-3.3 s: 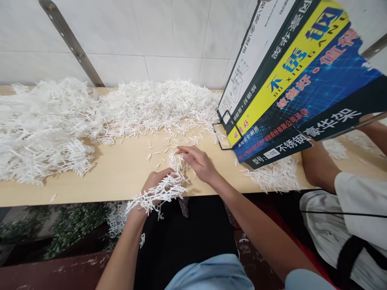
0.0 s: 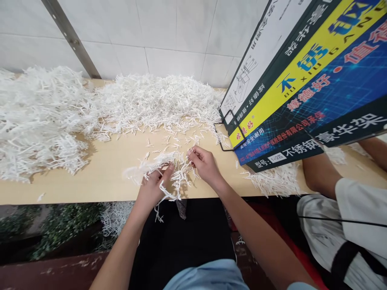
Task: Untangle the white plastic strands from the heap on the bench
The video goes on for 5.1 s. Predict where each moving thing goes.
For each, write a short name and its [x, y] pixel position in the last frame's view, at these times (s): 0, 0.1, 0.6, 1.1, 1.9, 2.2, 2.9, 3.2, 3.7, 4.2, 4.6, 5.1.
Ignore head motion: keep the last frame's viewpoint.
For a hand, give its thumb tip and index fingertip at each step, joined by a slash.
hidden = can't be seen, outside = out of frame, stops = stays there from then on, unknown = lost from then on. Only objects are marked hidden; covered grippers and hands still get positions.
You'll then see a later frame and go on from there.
tangled bunch of white plastic strands: [164, 172] [165, 173] [169, 171] [172, 168] [178, 172] [175, 168] [174, 170] [180, 168] [177, 167] [174, 172] [173, 169] [173, 167]
right hand: [187, 152]/[191, 160] [184, 155]/[188, 163] [185, 158]/[185, 161] [182, 159]/[182, 163] [179, 166]/[178, 169] [194, 146]/[192, 153] [181, 158]/[182, 167] [197, 143]/[195, 157] [186, 154]/[181, 151] [211, 141]/[208, 143] [189, 151]/[186, 157] [177, 165]/[174, 156]

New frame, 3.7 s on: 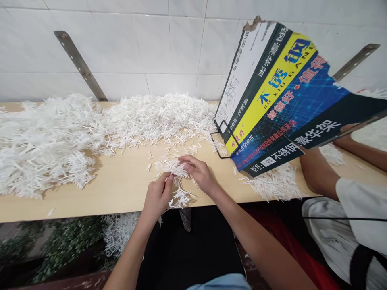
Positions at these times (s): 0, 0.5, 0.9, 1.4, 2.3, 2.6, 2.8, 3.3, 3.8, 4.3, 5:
tangled bunch of white plastic strands: [177, 177] [175, 182] [174, 180] [173, 177] [173, 182] [174, 178] [173, 177] [172, 178] [167, 178] [169, 176] [175, 181]
left hand: [172, 178]/[175, 181] [172, 179]/[174, 187] [167, 178]/[171, 181] [170, 176]/[173, 180] [171, 175]/[174, 181] [172, 174]/[174, 180] [170, 173]/[173, 177] [165, 173]/[169, 177] [159, 173]/[162, 178] [165, 173]/[167, 178] [169, 175]/[168, 183]
right hand: [184, 164]/[180, 161] [207, 151]/[204, 153] [188, 161]/[185, 167] [176, 175]/[174, 167] [198, 154]/[194, 155] [185, 165]/[177, 165] [177, 175]/[176, 177] [180, 170]/[175, 166] [192, 159]/[186, 157] [172, 176]/[171, 175] [190, 168]/[182, 166]

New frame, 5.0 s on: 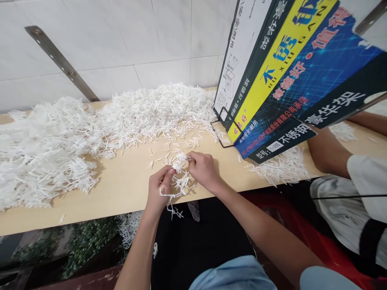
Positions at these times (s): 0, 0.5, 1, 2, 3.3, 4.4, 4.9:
tangled bunch of white plastic strands: [178, 175] [170, 174] [178, 174] [177, 177] [183, 178] [184, 188] [185, 192]
left hand: [172, 170]/[172, 177] [162, 165]/[166, 169] [177, 171]/[177, 179] [176, 175]/[177, 185] [181, 176]/[182, 186] [181, 178]/[177, 189] [182, 182]/[175, 194]
right hand: [193, 159]/[184, 159] [190, 152]/[183, 147] [193, 157]/[184, 157] [199, 140]/[195, 152] [183, 170]/[175, 152] [189, 155]/[180, 144] [203, 137]/[198, 146]

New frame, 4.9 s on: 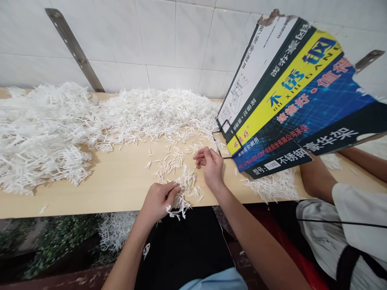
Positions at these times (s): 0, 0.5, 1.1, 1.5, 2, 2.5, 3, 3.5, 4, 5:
tangled bunch of white plastic strands: [180, 197] [181, 193] [181, 194] [180, 201] [180, 196] [182, 195] [177, 196] [150, 194] [157, 206] [172, 222]
left hand: [178, 186]/[170, 197] [177, 185]/[173, 195] [177, 184]/[172, 195] [178, 185]/[171, 196] [176, 187]/[172, 196] [178, 185]/[175, 194] [176, 182]/[176, 190] [143, 174]/[149, 176] [142, 204]/[149, 196] [172, 226]/[176, 235]
right hand: [205, 145]/[198, 153] [181, 179]/[177, 177] [182, 177]/[177, 172] [192, 156]/[191, 159] [183, 182]/[171, 171] [188, 163]/[188, 166] [194, 155]/[193, 151] [199, 158]/[193, 158] [193, 182]/[185, 177] [189, 228]/[184, 241]

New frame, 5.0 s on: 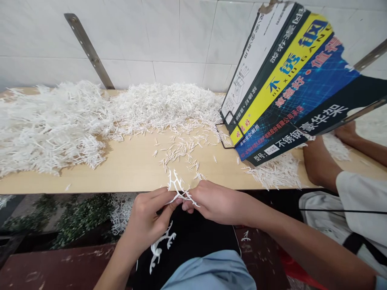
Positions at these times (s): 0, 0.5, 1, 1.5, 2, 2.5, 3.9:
tangled bunch of white plastic strands: [177, 197] [182, 217] [137, 222] [100, 226] [111, 215] hidden hidden
small white plastic sprig: hidden hidden [245, 195] [191, 195] [184, 213] [191, 187] [184, 159]
left hand: [176, 199]/[180, 206] [181, 219]/[182, 230] unknown
right hand: [191, 204]/[187, 214] [210, 227]/[209, 249] [236, 209]/[252, 223] [184, 198]/[196, 214] [181, 205]/[190, 221] [184, 185]/[189, 190] [181, 157]/[188, 167]

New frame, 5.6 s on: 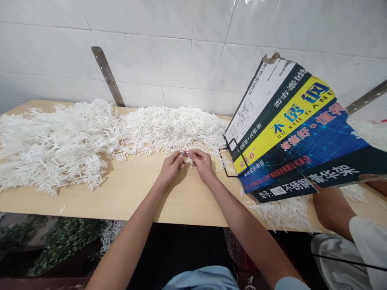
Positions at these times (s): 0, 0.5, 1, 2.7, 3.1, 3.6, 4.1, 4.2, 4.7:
left hand: [184, 154]/[186, 158] [189, 159]/[190, 159] [187, 159]/[185, 163] [185, 157]/[189, 152] [189, 160]/[191, 167] [183, 157]/[186, 162] [183, 160]/[185, 166] [182, 157]/[184, 155] [178, 157]/[179, 148]

